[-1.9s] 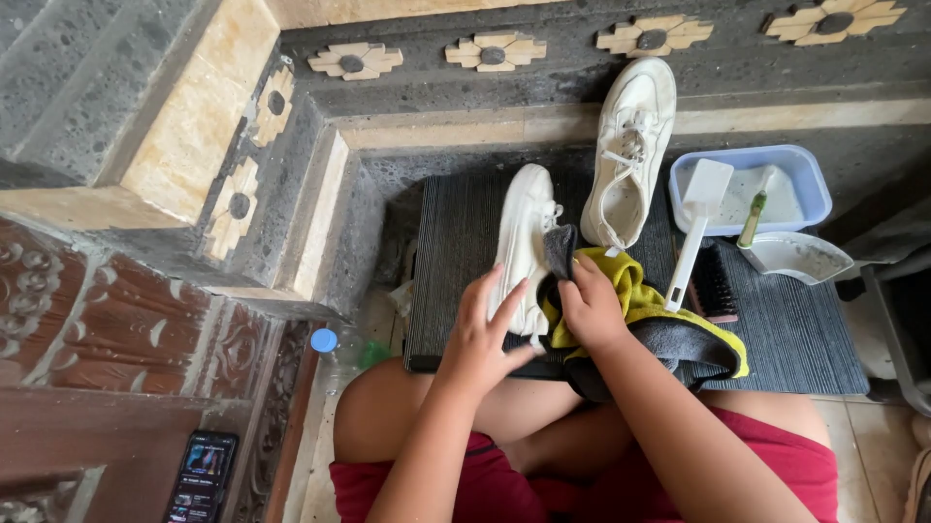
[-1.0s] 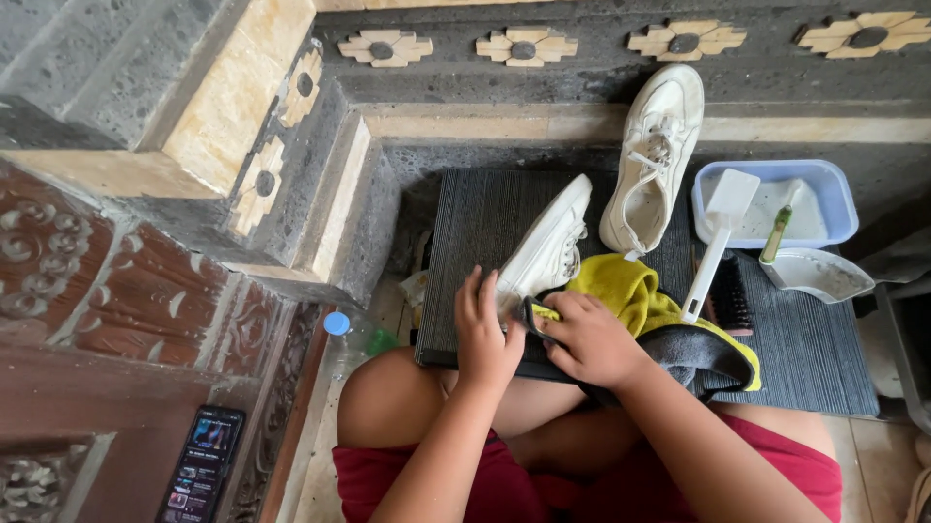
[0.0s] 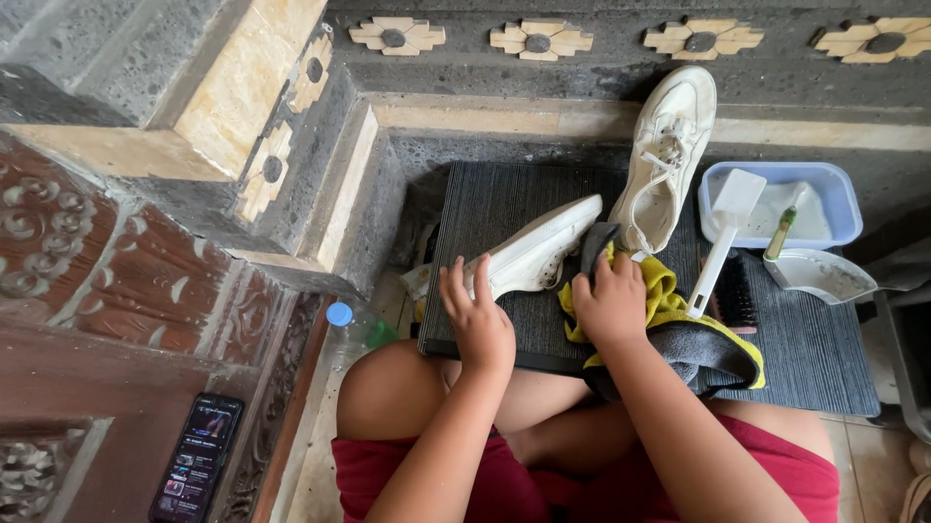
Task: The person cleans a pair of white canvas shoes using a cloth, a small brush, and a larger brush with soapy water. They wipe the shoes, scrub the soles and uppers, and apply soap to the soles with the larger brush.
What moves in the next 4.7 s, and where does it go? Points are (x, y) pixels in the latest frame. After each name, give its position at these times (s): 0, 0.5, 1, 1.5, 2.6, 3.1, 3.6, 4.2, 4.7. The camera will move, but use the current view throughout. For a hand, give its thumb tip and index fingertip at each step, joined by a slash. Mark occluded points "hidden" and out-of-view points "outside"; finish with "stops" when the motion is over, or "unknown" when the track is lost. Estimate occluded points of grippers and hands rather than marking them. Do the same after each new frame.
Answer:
white canvas shoe: (529, 254) (532, 252) (542, 239) (548, 243) (572, 248) (565, 246) (569, 228) (536, 239) (558, 248)
yellow and gray cloth: (626, 283) (622, 285) (624, 279) (628, 281) (633, 289) (621, 279) (615, 287) (612, 298) (586, 306)
left hand: (488, 304)/(484, 259) (487, 303)/(485, 258) (549, 256)/(533, 213) (558, 236)/(555, 209) (530, 236)/(552, 193) (573, 164)/(596, 184) (591, 145)/(589, 186) (551, 165)/(595, 163) (598, 182)/(646, 144)
right hand: (582, 278)/(594, 265) (573, 281)/(582, 271) (602, 269)/(604, 242) (602, 271)/(608, 244) (595, 282)/(587, 251) (570, 296)/(570, 282) (579, 307)/(576, 288) (571, 309)/(563, 297) (612, 258)/(619, 183)

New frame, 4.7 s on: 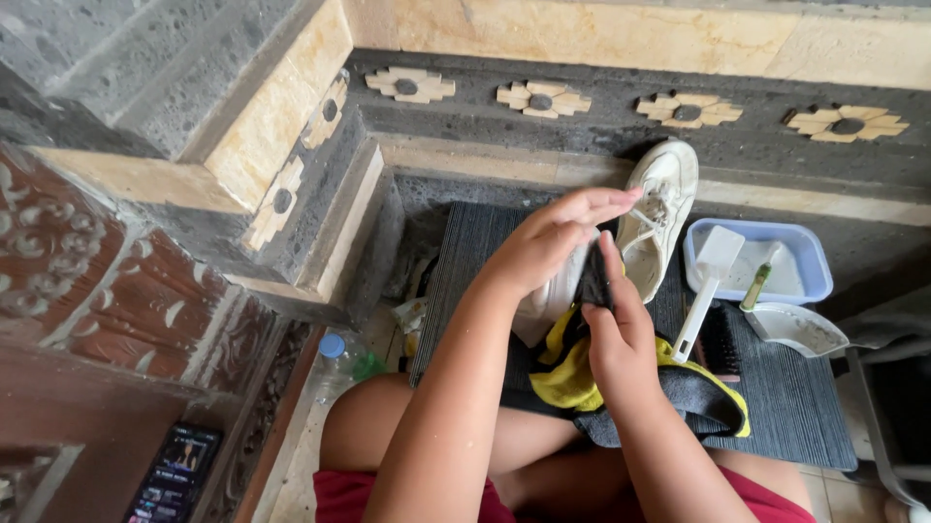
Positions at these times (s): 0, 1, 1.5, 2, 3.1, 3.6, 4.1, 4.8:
white canvas shoe: (550, 291) (562, 210) (529, 266) (546, 273) (562, 266) (563, 268) (558, 267) (556, 266)
yellow and gray cloth: (575, 349) (555, 334) (566, 342) (584, 350) (596, 354) (594, 351) (593, 357) (582, 336)
left hand: (589, 232)/(634, 200) (559, 234)/(580, 191) (526, 358)/(520, 321) (534, 371)/(508, 281) (529, 330)/(523, 284) (551, 353)/(524, 286) (568, 350)/(524, 284) (552, 346)/(521, 283)
right hand: (600, 303)/(609, 234) (578, 305)/(590, 268) (581, 312)/(573, 291) (555, 391)/(535, 369) (529, 362)/(527, 340) (562, 379)/(549, 359) (588, 359)/(585, 325) (575, 268)/(604, 236)

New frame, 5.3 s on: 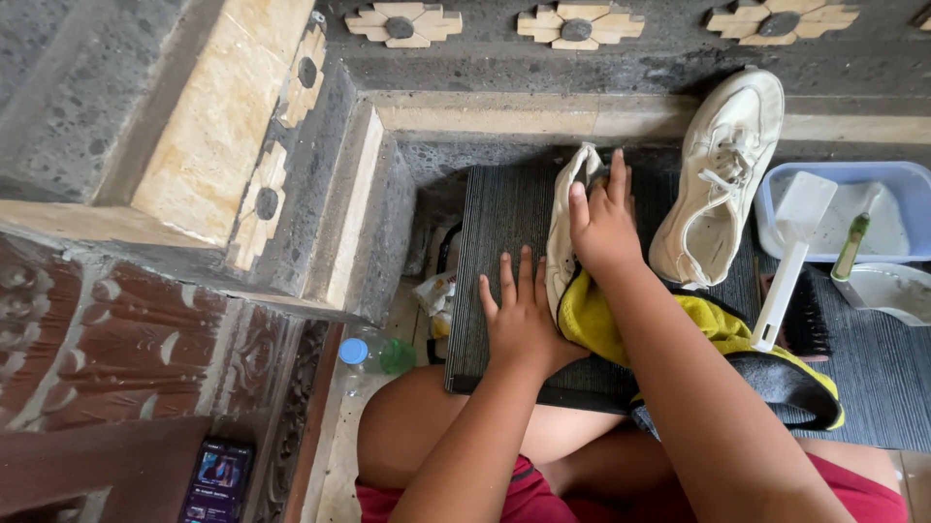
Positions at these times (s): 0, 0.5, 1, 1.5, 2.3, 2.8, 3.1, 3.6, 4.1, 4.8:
white canvas shoe: (569, 230) (583, 224) (585, 220) (585, 226) (578, 227) (581, 225) (582, 225) (577, 225) (596, 222) (581, 277)
yellow and gray cloth: (596, 308) (613, 335) (643, 330) (633, 338) (794, 283) (799, 251) (665, 184) (620, 234) (625, 333) (676, 233)
left hand: (590, 347)/(541, 259) (571, 328)/(542, 254) (560, 308)/(544, 249) (598, 323)/(542, 248) (599, 325)/(537, 246) (596, 331)/(539, 247) (599, 330)/(545, 234) (603, 330)/(544, 239) (552, 302)/(549, 254) (562, 339)/(535, 260)
right hand: (574, 186)/(594, 184) (552, 250)/(607, 222) (537, 315)/(596, 265) (598, 330)/(639, 274) (837, 249)/(830, 264) (879, 225)/(930, 219) (612, 192)/(655, 143) (604, 207)/(608, 187) (595, 322)/(592, 285) (674, 162)/(677, 144)

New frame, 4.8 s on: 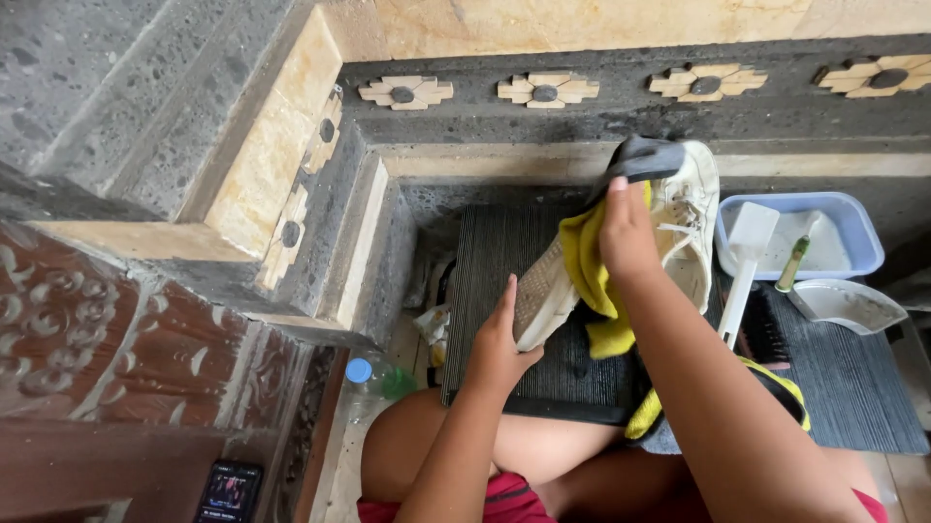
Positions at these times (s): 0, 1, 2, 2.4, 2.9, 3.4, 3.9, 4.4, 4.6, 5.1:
white canvas shoe: (550, 291) (567, 238) (570, 317) (579, 309) (520, 227) (524, 186) (515, 184) (553, 193) stops
yellow and gray cloth: (604, 240) (550, 307) (518, 314) (518, 314) (518, 314) (518, 314) (533, 322) (529, 292) stops
left hand: (537, 346)/(511, 277) (513, 278)/(516, 272) (539, 373)/(494, 310) (561, 391)/(504, 321) (448, 242)/(468, 223) (476, 178)/(487, 116) (536, 254)/(504, 234) (578, 271)/(582, 246) (575, 260)/(591, 236) (582, 276)/(607, 254)
right hand: (614, 192)/(620, 179) (511, 341)/(519, 302) (553, 287)/(520, 283) (573, 278)/(519, 282) (600, 270)/(520, 275) (523, 288)/(504, 301) (532, 308)/(554, 313) (582, 282)/(615, 251) (589, 272)/(609, 230) (607, 291)/(608, 262)

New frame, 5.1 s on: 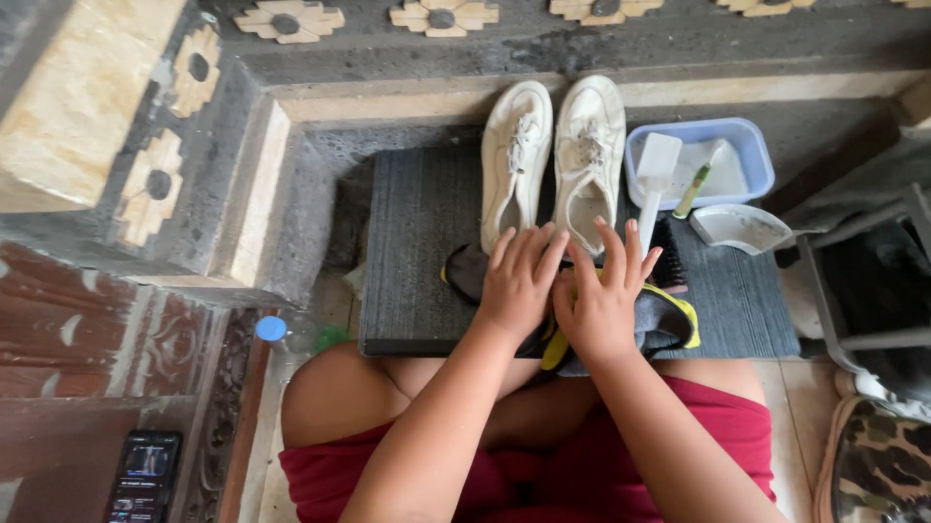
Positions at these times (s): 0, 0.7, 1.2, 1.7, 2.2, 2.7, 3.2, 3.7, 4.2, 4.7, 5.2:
white canvas shoe: (515, 164) (515, 164) (515, 164) (515, 164) (499, 220) (483, 285) (481, 297) (441, 334) (463, 300) (449, 325) (444, 328)
yellow and gray cloth: (480, 283) (472, 307) (471, 310) (416, 264) (406, 290) stops
yellow and gray cloth: (646, 323) (578, 318) (527, 280) (384, 226) stops
pink brush with black bristles: (666, 257) (666, 257) (647, 284) (667, 290) (715, 316) (676, 340) (490, 316) (485, 307) (423, 351) (485, 282) (491, 273)
left hand: (545, 255)/(571, 232) (552, 373)/(541, 325) (465, 292)/(456, 278) (412, 231)/(388, 233) (531, 311)/(468, 247) (437, 297)/(431, 258) (444, 318)/(445, 286) (492, 386)/(449, 319) (478, 361)/(453, 314) (504, 370)/(451, 320) (500, 362)/(446, 319)
right hand: (572, 270)/(572, 239) (565, 344)/(589, 315) (619, 311)/(670, 290) (645, 316)/(687, 299) (757, 323)/(790, 318) (721, 304)/(719, 295) (499, 320)/(488, 280) (516, 317)/(522, 263) (427, 377)/(442, 317) (486, 281)/(483, 248) (489, 272)/(482, 234)

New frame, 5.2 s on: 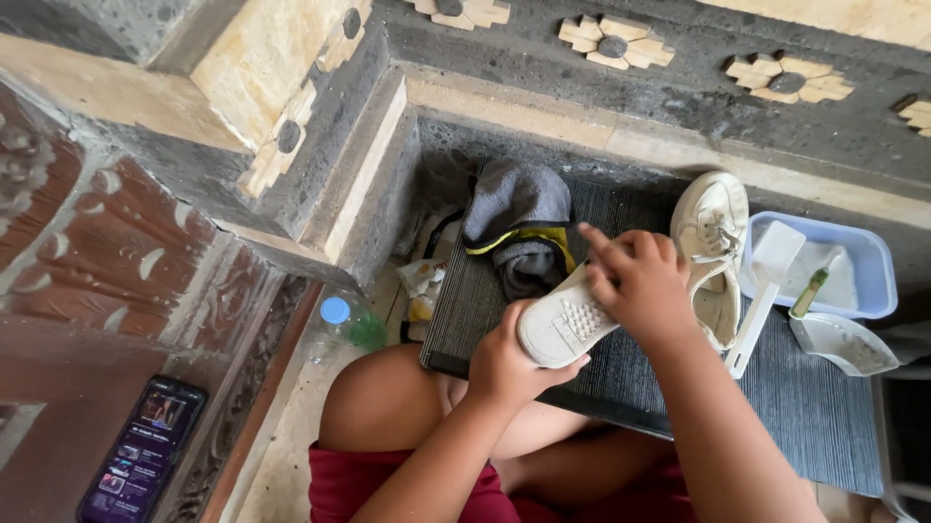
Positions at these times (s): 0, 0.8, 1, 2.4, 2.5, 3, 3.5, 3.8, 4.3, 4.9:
white canvas shoe: (576, 312) (595, 309) (600, 318) (612, 318) (609, 321) (615, 325) (619, 321) stops
pink brush with black bristles: (611, 273) (589, 300) (591, 283) (599, 316) (620, 288) (625, 290) (619, 297) (580, 331) (595, 303) (636, 262)
left hand: (581, 364)/(537, 307) (578, 359)/(533, 313) (581, 362)/(536, 316) (586, 384)/(544, 324) (586, 384)/(545, 325) (549, 366)/(551, 341) (567, 376)/(542, 324) (547, 368)/(542, 318) (556, 366)/(543, 322) (559, 369)/(548, 325)
right hand: (589, 273)/(588, 235) (573, 317)/(574, 289) (578, 284)/(583, 252) (583, 325)/(601, 287) (602, 304)/(630, 264) (614, 315)/(657, 263) (613, 324)/(631, 281) (579, 357)/(580, 321) (590, 332)/(597, 298) (631, 287)/(646, 260)

